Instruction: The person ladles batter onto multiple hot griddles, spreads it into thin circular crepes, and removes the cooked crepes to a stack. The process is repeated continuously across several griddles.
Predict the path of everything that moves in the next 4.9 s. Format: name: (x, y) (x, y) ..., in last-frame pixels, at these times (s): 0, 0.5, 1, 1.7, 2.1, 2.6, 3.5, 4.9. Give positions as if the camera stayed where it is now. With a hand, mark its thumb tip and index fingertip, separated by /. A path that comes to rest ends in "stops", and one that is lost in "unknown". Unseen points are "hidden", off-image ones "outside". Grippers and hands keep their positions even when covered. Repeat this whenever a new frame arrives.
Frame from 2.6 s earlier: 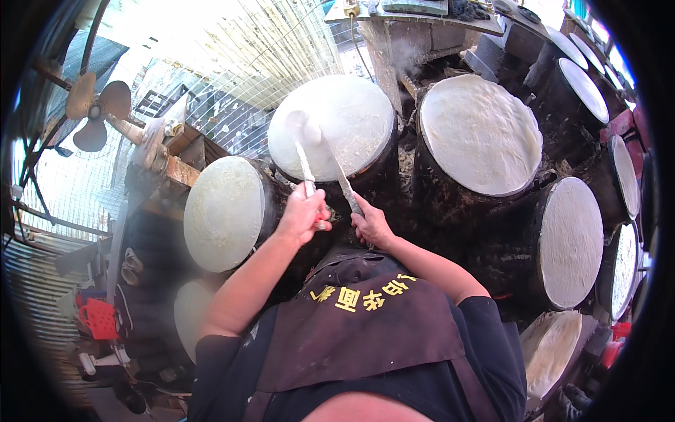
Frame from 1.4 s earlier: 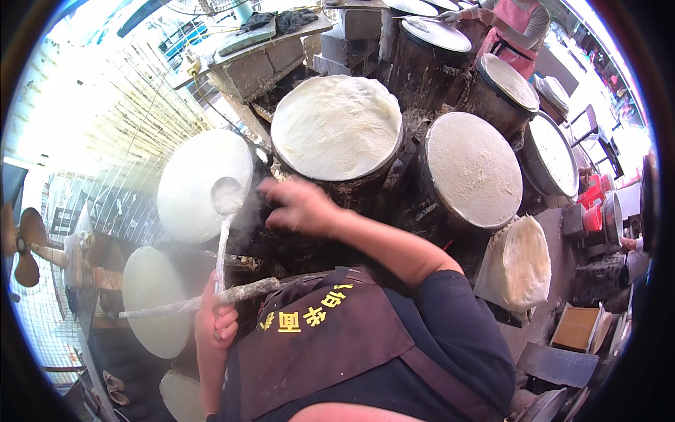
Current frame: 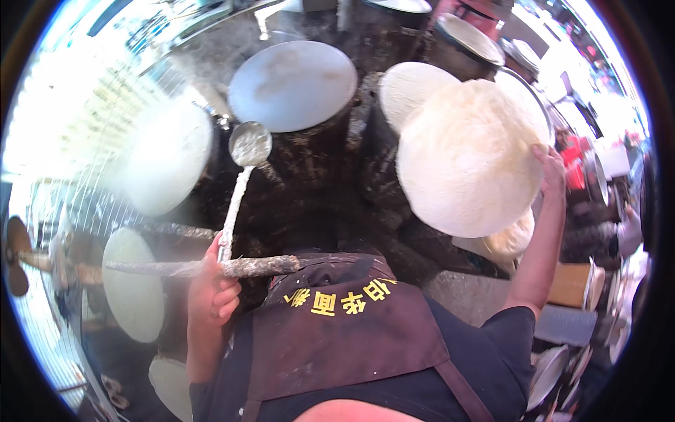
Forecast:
long-handled metal ladle: (238, 194) (304, 165) (347, 175) (323, 295) (296, 287) (282, 273) (281, 274) (338, 410)
long flat batter-coated spatula: (200, 268) (255, 249) (332, 271) (334, 372) (337, 351) (327, 321) (317, 333) (297, 386)
thin round crepe: (469, 158) (533, 192) (507, 214) (501, 206) stops
left hand: (208, 256)/(218, 235) (254, 236)/(264, 217) (328, 255)/(323, 239) (339, 361)/(320, 340) (331, 342)/(314, 330) (315, 314)/(305, 310) (321, 322)/(305, 313) (372, 410)/(356, 416)
right hand: (534, 145)/(532, 138) (530, 194)/(528, 199) (475, 224)/(479, 214) (409, 256)/(407, 255) (376, 211)/(376, 213) (375, 193)/(369, 193) (334, 225)/(333, 227) (339, 355)/(324, 360)

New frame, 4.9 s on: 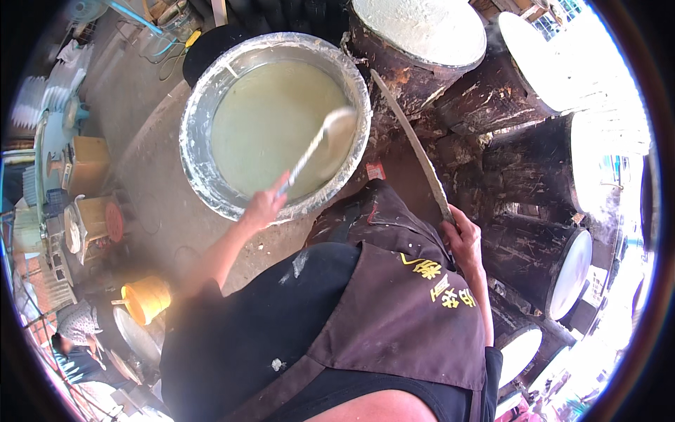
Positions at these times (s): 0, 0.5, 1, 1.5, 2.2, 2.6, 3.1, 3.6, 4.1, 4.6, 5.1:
long-handled metal ladle: (309, 154) (331, 177) (260, 149) (312, 129) (579, 226) (577, 298) (589, 290) (606, 249) (610, 216) (626, 177) (627, 165)
long flat batter-coated spatula: (419, 150) (394, 189) (424, 114) (388, 113) (552, 248) (552, 321) (551, 312) (551, 308) (568, 293) (568, 298) (569, 300)
left hand: (285, 193)/(285, 169) (318, 207)/(325, 198) (279, 267)/(270, 219) (288, 189)/(297, 160) (558, 227)/(562, 216) (570, 291)/(566, 290) (582, 269)/(588, 274) (600, 228)/(597, 229) (606, 195)/(598, 203) (612, 162)/(605, 167) (610, 152)/(606, 156)
right hand: (446, 225)/(446, 205) (439, 236)/(431, 213) (462, 228)/(462, 197) (437, 190)/(435, 162) (508, 295)/(525, 289) (516, 336)/(530, 337) (520, 310)/(530, 317) (533, 297)/(537, 306) (548, 292)/(554, 298) (552, 294)/(557, 300) (553, 294)/(560, 299)

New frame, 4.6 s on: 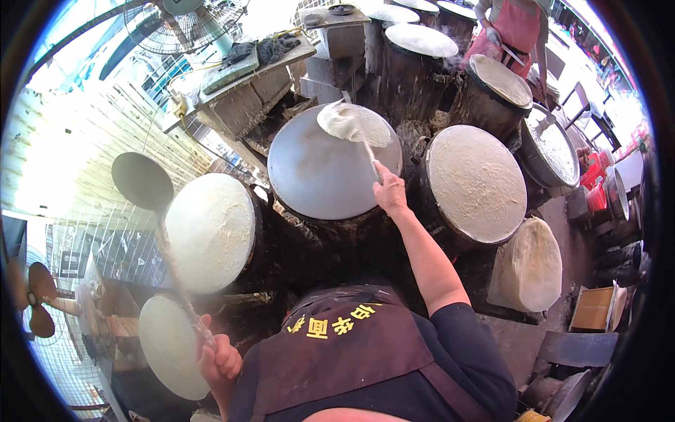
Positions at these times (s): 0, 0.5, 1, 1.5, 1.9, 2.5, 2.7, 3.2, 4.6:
long-handled metal ladle: (167, 245) (154, 254) (167, 252) (171, 262) (170, 263) (171, 272) (168, 284) (172, 277) (174, 238)
long flat batter-coated spatula: (365, 142) (366, 133) (339, 144) (324, 152) (329, 147) (319, 136) (329, 160) (323, 148) (311, 215)
left hand: (199, 346)/(203, 314) (192, 347)/(191, 317) (221, 353)/(214, 318) (243, 363)/(230, 327) (248, 366)/(231, 329) (254, 369)/(237, 333) (255, 373)/(238, 340) (260, 367)/(241, 332) (197, 339)/(205, 303)
right hand: (376, 182)/(378, 161) (374, 174)/(373, 153) (370, 177)/(360, 157) (377, 175)/(361, 158) (384, 160)/(365, 147) (375, 146)/(359, 140) (394, 148)/(375, 144) (386, 138)/(370, 137) (338, 259)/(335, 239)

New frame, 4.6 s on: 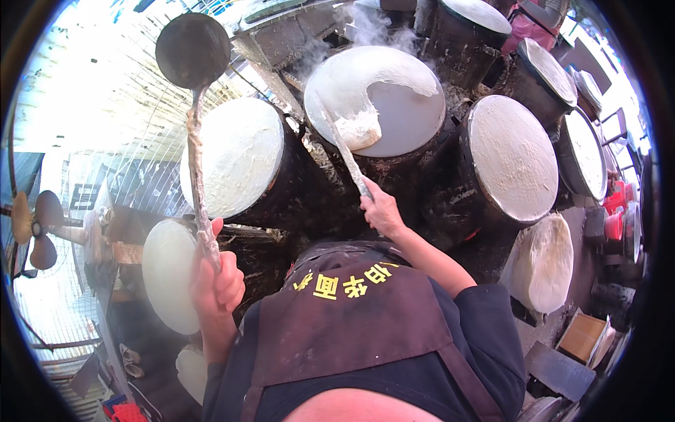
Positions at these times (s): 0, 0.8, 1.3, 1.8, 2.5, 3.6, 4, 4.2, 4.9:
long-handled metal ladle: (195, 142) (236, 151) (275, 127) (291, 115) (309, 122) (316, 160) (330, 173) (326, 162) (354, 122)
long flat batter-coated spatula: (344, 150) (402, 148) (415, 126) (422, 118) (433, 113) (427, 104) (403, 101) (400, 115) (398, 167)
left hand: (199, 258)/(216, 219) (224, 253)/(245, 222) (253, 238)/(272, 204) (268, 225)/(284, 196) (277, 221)/(297, 198) (289, 253)/(307, 225) (304, 238)/(321, 218) (306, 198)/(323, 187) (363, 156)/(359, 142)
right hand: (363, 200)/(363, 180) (423, 205)/(424, 183) (437, 178)/(438, 158) (436, 164)/(437, 143) (434, 171)/(441, 147) (427, 137)/(429, 118) (426, 136)/(418, 117) (437, 157)/(427, 138) (396, 215)/(404, 190)

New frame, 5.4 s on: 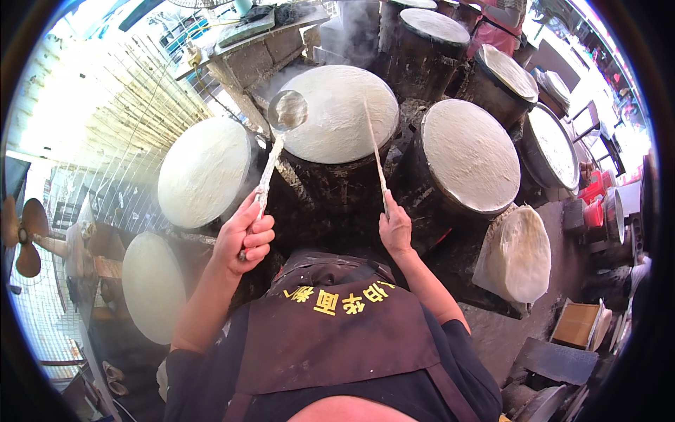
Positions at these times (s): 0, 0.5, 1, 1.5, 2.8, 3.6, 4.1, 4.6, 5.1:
long-handled metal ladle: (271, 164) (265, 224) (254, 327) outside outside outside outside (344, 408) (342, 412)
long flat batter-coated spatula: (377, 156) (335, 160) (253, 207) outside outside outside outside outside outside
thin round crepe: (162, 380) (162, 380) (162, 380) (162, 380) (157, 416) (333, 376) (533, 275) (498, 239) (520, 243)
left hand: (255, 201)/(265, 187) (265, 258)/(267, 237) (277, 352)/(267, 334) outside outside outside outside outside outside
right hand: (381, 216)/(384, 193) (385, 200)/(373, 180) (323, 226)/(303, 211) (309, 416)/outside outside (354, 363)/(347, 365) (570, 267)/(569, 258) (533, 262)/(534, 258) (523, 242)/(528, 229)

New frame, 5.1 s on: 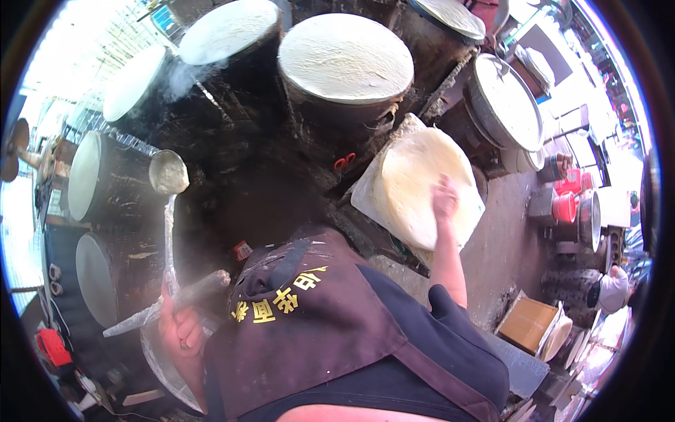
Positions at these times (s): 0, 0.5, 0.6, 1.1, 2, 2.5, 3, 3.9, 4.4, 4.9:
long-handled metal ladle: (169, 227) (167, 243) (156, 238) (193, 185) (207, 167) (212, 163) (213, 149) (236, 160) (223, 172) (157, 235)
long flat batter-coated spatula: (169, 304) (157, 265) (179, 178) (362, 97) (370, 73) (354, 99) (368, 124) (398, 55) (397, 67) (301, 95)
left hand: (165, 299)/(167, 280) (163, 291)/(169, 271) (164, 294)/(162, 271) (172, 270)/(181, 243) (182, 250)/(191, 222) (184, 245)/(195, 217) (193, 245)/(195, 211) (206, 246)/(211, 215) (197, 249)/(203, 223) (177, 307)/(167, 281)
right hand: (429, 186)/(437, 174) (225, 269)/(206, 244) (251, 234)/(244, 207) (373, 168)/(377, 146) (394, 136)/(394, 112) (387, 163)/(377, 139) (384, 154)/(384, 129) (414, 97)/(408, 77) (411, 125)/(406, 103) (338, 155)/(335, 127)

